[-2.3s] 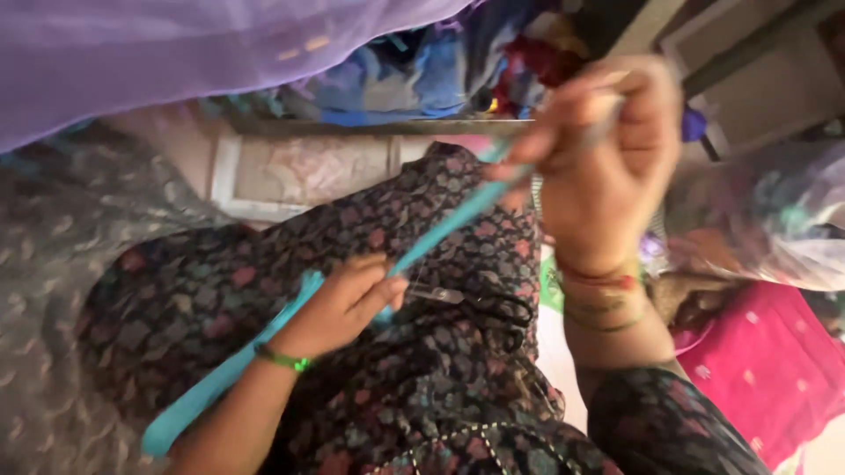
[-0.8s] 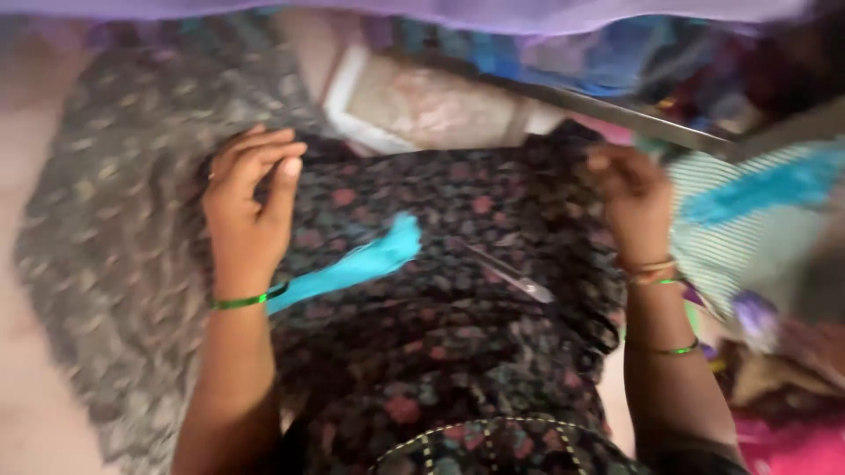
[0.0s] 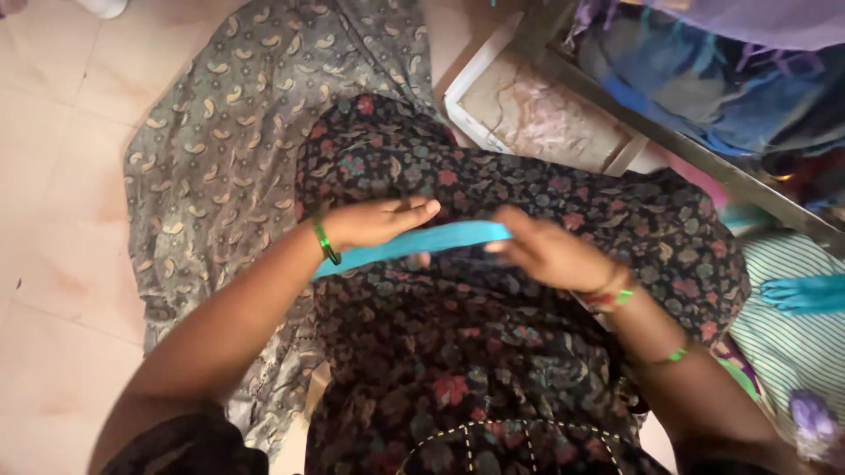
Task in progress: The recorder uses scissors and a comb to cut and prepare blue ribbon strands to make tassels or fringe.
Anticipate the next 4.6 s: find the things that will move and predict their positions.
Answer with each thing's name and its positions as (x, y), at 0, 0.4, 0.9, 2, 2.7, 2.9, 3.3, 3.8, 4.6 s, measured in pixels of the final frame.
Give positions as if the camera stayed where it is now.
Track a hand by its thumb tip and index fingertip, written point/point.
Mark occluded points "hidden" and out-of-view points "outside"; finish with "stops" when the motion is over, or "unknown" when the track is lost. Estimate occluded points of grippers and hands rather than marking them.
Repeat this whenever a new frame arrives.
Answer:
thick blue thread bundle: (416, 241) (506, 218) (630, 194) (667, 182) (457, 237) (435, 231) (414, 249) (422, 242) (403, 243)
thin blue thread strand: hidden hidden hidden hidden hidden (447, 184) (384, 224) (387, 213) (360, 202)
left hand: (429, 209)/(433, 229) (499, 172)/(477, 209) (688, 151)/(640, 124) (692, 182)/(678, 167) (389, 238)/(399, 250) (355, 220)/(366, 230) (370, 234)/(372, 234) (362, 225)/(366, 223) (311, 222)/(328, 233)
right hand: (499, 249)/(497, 236) (617, 262)/(621, 245) (649, 189)/(654, 169) (694, 204)/(711, 156) (575, 212)/(571, 216) (528, 158)/(529, 161) (397, 217)/(381, 205) (411, 201)/(397, 201) (415, 184)/(408, 184)

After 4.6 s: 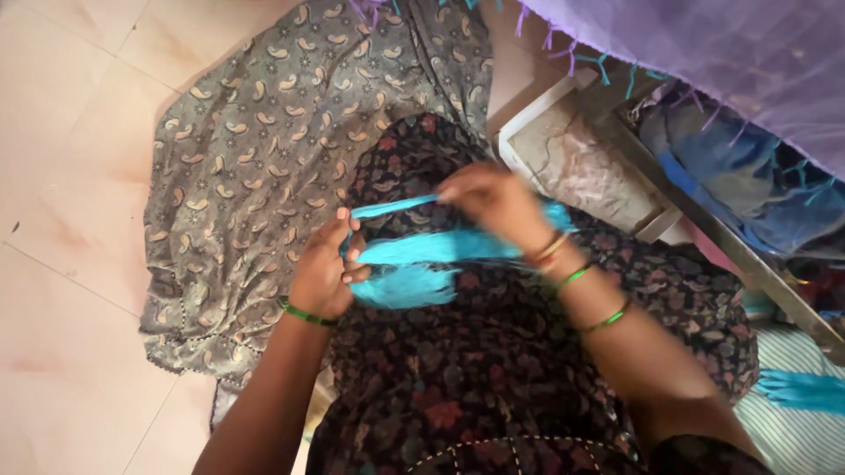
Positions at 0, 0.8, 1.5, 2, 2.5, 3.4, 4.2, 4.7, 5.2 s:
thick blue thread bundle: (416, 251) (320, 257) (511, 264) (418, 241) stops
thin blue thread strand: (393, 206) (278, 207) (478, 287) (700, 375) (697, 342) (692, 335) (660, 297) (697, 308) (520, 221)
pink comb: (709, 260) (709, 260) (709, 260) (709, 260) (712, 285) (719, 342) (782, 401) (604, 364) (576, 328)
left hand: (340, 215)/(354, 229) (191, 248)/(189, 227) (592, 276)/(584, 266) (650, 326)/(646, 317) (638, 315)/(627, 307) (630, 303)/(620, 294) (576, 249)/(564, 243) (673, 327)/(660, 315) (435, 163)/(426, 152)
right hand: (452, 200)/(445, 198) (497, 276)/(505, 272) (602, 309)/(618, 261) (780, 452)/(764, 445) (727, 281)/(729, 265) (745, 417)/(757, 414) (775, 441)/(766, 439) (684, 348)/(699, 323) (622, 294)/(608, 296)

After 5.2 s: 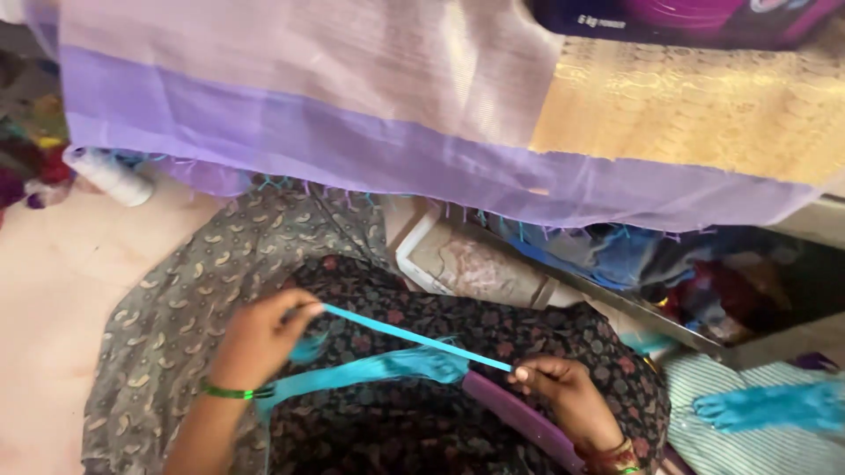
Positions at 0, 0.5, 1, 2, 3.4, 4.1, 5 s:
thin blue thread strand: (409, 336) (336, 340) (346, 358) (389, 362) (359, 362) (364, 360) (341, 353)
black-handled scissors: hidden hidden hidden outside (555, 358) stops
left hand: (321, 310)/(316, 303) (493, 371)/(494, 338) (530, 401)/(532, 397) (534, 344)/(533, 344) (512, 337)/(512, 339) (518, 350)/(516, 353) (524, 371)/(527, 372)
right hand: (518, 374)/(511, 380) (496, 367)/(488, 360) (544, 401)/(540, 398) outside outside outside (544, 414)/(541, 402)

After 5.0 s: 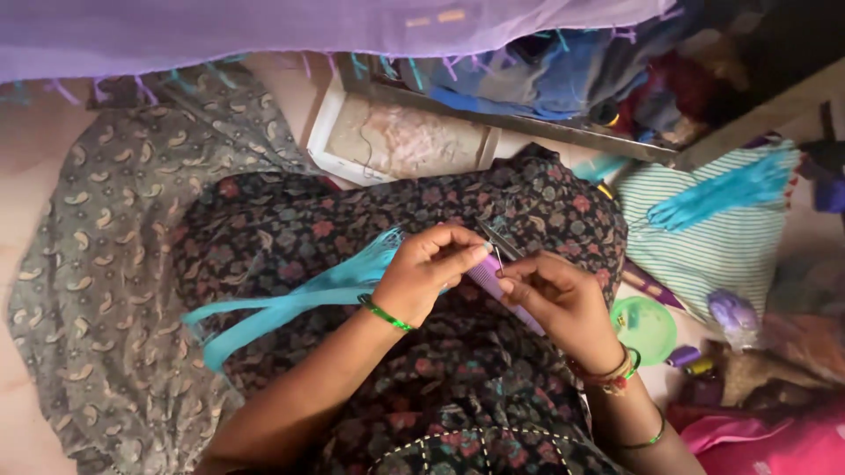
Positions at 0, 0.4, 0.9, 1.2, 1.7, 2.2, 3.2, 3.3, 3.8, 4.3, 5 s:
thin blue thread strand: (264, 302) (267, 304) (267, 306) (267, 305) (268, 304) (274, 300) (310, 298) (316, 301) (334, 296) (568, 250) (461, 215)
sewing needle: (499, 259) (488, 258) (485, 261) (487, 262) (483, 263) (490, 272) (500, 274) (504, 269) hidden hidden (462, 242)
left hand: (479, 253)/(482, 252) (473, 253)/(476, 249) (474, 257)/(476, 253) (478, 258)/(478, 253) (477, 260)/(478, 259) (485, 279)/(486, 275) (485, 277)/(484, 266) (487, 276)/(487, 265) (479, 277)/(482, 265) (487, 298)/(490, 291) (447, 227)/(456, 224)
right hand: (509, 288)/(504, 277) (497, 287)/(496, 276) (493, 287)/(495, 276) (494, 282)/(498, 274) (491, 287)/(495, 275) (499, 277)/(498, 265) (501, 272)/(501, 265) (509, 266)/(505, 261) (528, 254)/(532, 250) (684, 173)/(690, 178) (473, 257)/(477, 244)

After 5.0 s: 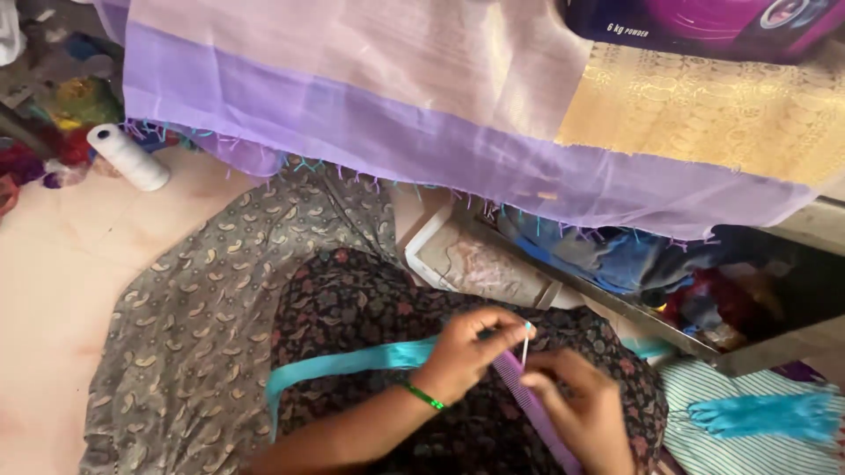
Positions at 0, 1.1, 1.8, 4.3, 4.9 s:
thick blue thread bundle: (343, 362) (343, 362) (343, 362) (343, 362) (390, 350)
thin blue thread strand: (528, 329) (830, 454) (765, 393) stops
left hand: (522, 331)/(527, 332) (538, 404)/(526, 399) (547, 383)/(540, 376) (519, 370)/(509, 364) (372, 280)/(367, 280)
right hand: (533, 365)/(537, 356) outside outside (698, 427)/(698, 418) (473, 360)/(469, 340)

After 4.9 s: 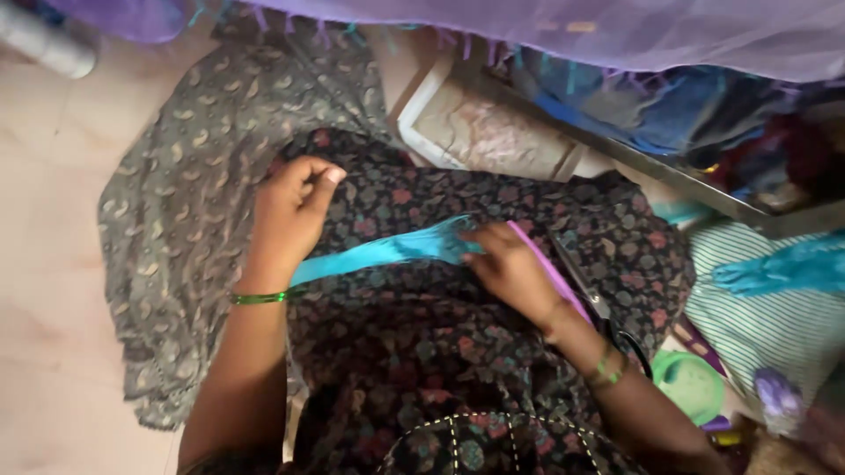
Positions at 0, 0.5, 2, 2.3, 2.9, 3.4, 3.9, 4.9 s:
thick blue thread bundle: (383, 251) (359, 263) (520, 167) (534, 180) (549, 188) (566, 156) (518, 176) (503, 220)
left hand: (341, 176)/(337, 176) (346, 234)/(341, 215) (529, 162)/(521, 150) (561, 203)/(559, 189) (563, 158)/(552, 148) (543, 146)/(530, 135) (580, 125)/(570, 114) (537, 201)/(524, 213)
right hand: (471, 259)/(465, 238) (413, 258)/(405, 246) (644, 216)/(638, 211) (597, 206)/(599, 176) (624, 201)/(618, 196) (704, 203)/(704, 183) (547, 170)/(580, 85) (558, 230)/(555, 216)

